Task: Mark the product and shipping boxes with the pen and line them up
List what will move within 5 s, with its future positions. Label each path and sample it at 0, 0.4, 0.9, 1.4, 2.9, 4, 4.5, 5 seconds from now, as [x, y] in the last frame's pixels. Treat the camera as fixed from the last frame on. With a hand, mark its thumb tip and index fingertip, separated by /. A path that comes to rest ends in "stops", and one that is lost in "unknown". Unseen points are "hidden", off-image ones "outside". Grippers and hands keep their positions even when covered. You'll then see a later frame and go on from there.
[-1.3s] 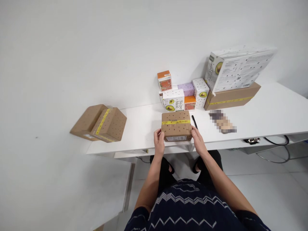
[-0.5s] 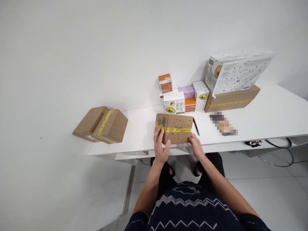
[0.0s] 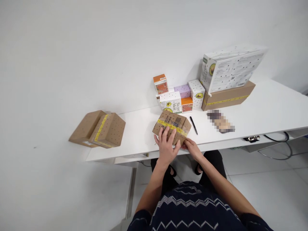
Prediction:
small brown cardboard box with yellow tape and black print: [172, 126] [177, 125] [175, 126] [175, 126] [179, 129] stops
black pen: [193, 125] [193, 125] [193, 125] [195, 120] [175, 110] [182, 107] [194, 120] [199, 123]
left hand: [177, 141]/[175, 130] [168, 145]/[165, 137] [161, 143]/[160, 137] [170, 142]/[175, 140] [179, 131]/[177, 125] stops
right hand: [183, 140]/[181, 141] [190, 136]/[188, 132] [196, 131]/[197, 126] [197, 128]/[198, 130] [173, 116]/[174, 117] [177, 110]/[178, 113] [194, 123]/[197, 124] [211, 120]/[220, 117]

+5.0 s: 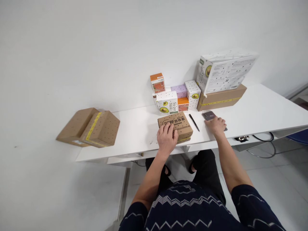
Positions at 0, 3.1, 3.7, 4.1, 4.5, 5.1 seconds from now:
small brown cardboard box with yellow tape and black print: [176, 127] [159, 123] [156, 124] [164, 120] [146, 127] [118, 124]
smartphone: [213, 120] [174, 131] [219, 122] [219, 124] stops
left hand: [175, 131]/[174, 125] [175, 131]/[173, 124] [158, 129]/[149, 123] [168, 127]/[162, 116] [156, 133]/[150, 123] [129, 123]/[122, 116]
right hand: [206, 120]/[215, 118] [181, 125]/[167, 123] [213, 123]/[218, 117] [208, 123]/[212, 120] [161, 128]/[159, 122] [173, 132]/[171, 132]

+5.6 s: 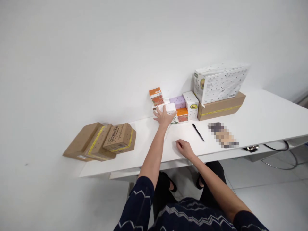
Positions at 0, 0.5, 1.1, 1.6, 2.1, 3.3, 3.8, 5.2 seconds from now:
white Super Meal avocado box: [168, 114] [164, 124] [166, 144] [165, 142] [162, 143] [169, 144] [168, 143] [170, 141]
left hand: [174, 113]/[164, 106] [167, 127]/[156, 118] [157, 151]/[151, 143] [154, 145]/[152, 140] [161, 148]/[155, 137] [160, 161]/[162, 152] [161, 153]/[163, 148] [162, 144]/[154, 136]
right hand: [178, 144]/[175, 144] [186, 138]/[184, 137] [181, 142]/[179, 138] [179, 146]/[178, 139] [182, 144]/[180, 143] [189, 141]/[184, 140] [183, 144]/[180, 141] [197, 136]/[201, 135]

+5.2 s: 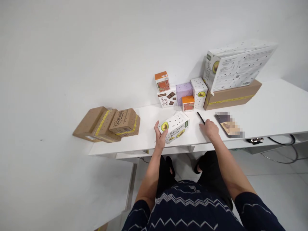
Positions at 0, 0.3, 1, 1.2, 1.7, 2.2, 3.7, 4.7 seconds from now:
black pen: [201, 118] [204, 114] [186, 108] [186, 108] [184, 109] [200, 107] [191, 126] [191, 126]
smartphone: [230, 124] [230, 124] [230, 124] [230, 124] [230, 124] [230, 124] [220, 130] [174, 135]
white Super Meal avocado box: [174, 126] [174, 126] [175, 127] [175, 127] [175, 127] [176, 126] [177, 125] [186, 119]
right hand: [201, 124]/[205, 123] [202, 121]/[202, 123] [178, 113]/[178, 116] [178, 112]/[178, 116] [177, 113]/[177, 117] [190, 106]/[187, 110] [226, 126]/[213, 123] [180, 128]/[167, 129]

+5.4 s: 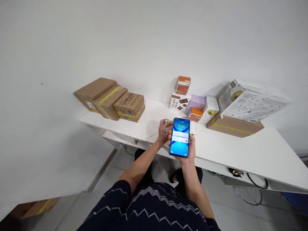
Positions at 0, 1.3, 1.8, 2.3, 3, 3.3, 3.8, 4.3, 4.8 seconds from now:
smartphone: [180, 137] [219, 145] stops
white Super Meal avocado box: [193, 128] [144, 109] stops
small orange box: [183, 85] [183, 85] [183, 85] [183, 82] [173, 133] [173, 133] [173, 133] [175, 134] [170, 133]
left hand: [171, 125]/[174, 124] [146, 114]/[140, 109] [173, 106]/[168, 95] [189, 89]/[186, 79] [167, 126]/[168, 129] [172, 128]/[169, 128] [171, 133]/[168, 123] [173, 132]/[172, 128] [167, 128]/[167, 130]
right hand: [188, 133]/[176, 128] [212, 143]/[219, 141] [201, 137]/[198, 137] [200, 138]/[197, 138] stops

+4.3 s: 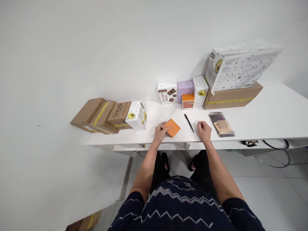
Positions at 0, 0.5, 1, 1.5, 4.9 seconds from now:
left hand: [168, 127]/[167, 123] [162, 124]/[163, 126] [164, 123]/[166, 123] [166, 118]/[168, 121] unknown
right hand: [199, 124]/[197, 124] [199, 123]/[197, 124] [171, 135]/[174, 122] [177, 128]/[178, 122] [190, 126]/[192, 126]

